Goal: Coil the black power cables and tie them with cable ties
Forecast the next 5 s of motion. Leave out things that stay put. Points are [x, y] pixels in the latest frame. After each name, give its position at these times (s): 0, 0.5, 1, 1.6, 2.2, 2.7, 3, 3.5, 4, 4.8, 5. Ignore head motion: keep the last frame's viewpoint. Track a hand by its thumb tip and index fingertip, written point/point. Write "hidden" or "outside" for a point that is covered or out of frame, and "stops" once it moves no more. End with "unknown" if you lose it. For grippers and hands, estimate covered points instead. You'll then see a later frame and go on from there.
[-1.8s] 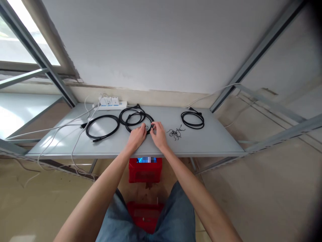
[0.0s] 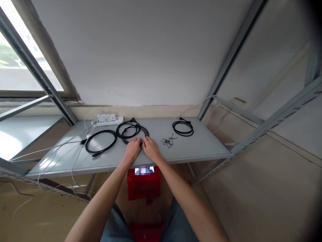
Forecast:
coiled black power cable: [135, 135] [135, 135] [136, 136] [136, 135] [137, 134] [141, 134] [143, 135] [141, 135] [142, 135] [139, 136] [139, 135]
left hand: [139, 143]/[141, 143] [143, 141]/[141, 144] [144, 143]/[143, 143] [143, 143]/[143, 140] [141, 143]/[145, 139] [144, 144]/[143, 141] [143, 142]/[142, 144] [146, 143]/[143, 146] [147, 145]/[144, 146] [138, 147]/[147, 139] [138, 146]/[147, 139]
right hand: [144, 142]/[143, 144] [146, 140]/[144, 141] [147, 141]/[142, 140] [148, 141]/[143, 138] [148, 140]/[143, 139] [152, 140]/[148, 140] [155, 138]/[151, 136] [154, 138]/[150, 135] [154, 138]/[149, 133] [147, 142]/[143, 140] [147, 142]/[143, 140]

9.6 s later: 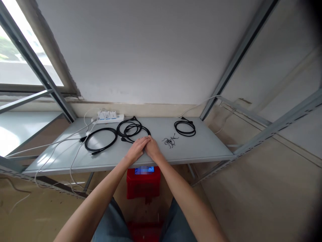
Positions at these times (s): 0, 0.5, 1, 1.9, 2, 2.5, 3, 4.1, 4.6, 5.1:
thin black twist tie: hidden hidden hidden [150, 137] [151, 137] [148, 140] [148, 139] [144, 139] stops
left hand: [141, 148]/[152, 140] [141, 146]/[148, 142] [141, 144]/[140, 144] [145, 143]/[142, 146] [145, 143]/[142, 146] [145, 144]/[144, 144] [145, 144]/[144, 145] [143, 142]/[145, 140] stops

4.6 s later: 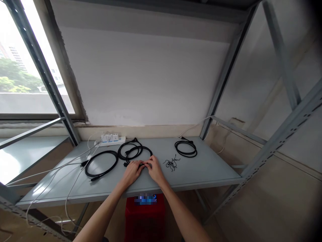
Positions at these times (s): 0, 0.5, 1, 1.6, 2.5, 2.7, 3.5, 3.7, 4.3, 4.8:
right hand: [146, 164]/[142, 163] [147, 164]/[143, 163] [146, 163]/[144, 163] [145, 159]/[145, 168] [145, 163]/[145, 168] [144, 164]/[144, 168] [145, 163]/[147, 168] stops

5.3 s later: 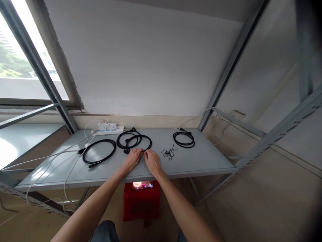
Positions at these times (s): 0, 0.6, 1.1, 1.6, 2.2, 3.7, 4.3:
left hand: [141, 153]/[143, 155] [140, 154]/[143, 153] [138, 155]/[143, 154] [137, 156]/[142, 155] [139, 155]/[142, 153] [136, 157]/[142, 154] [138, 155]/[144, 152]

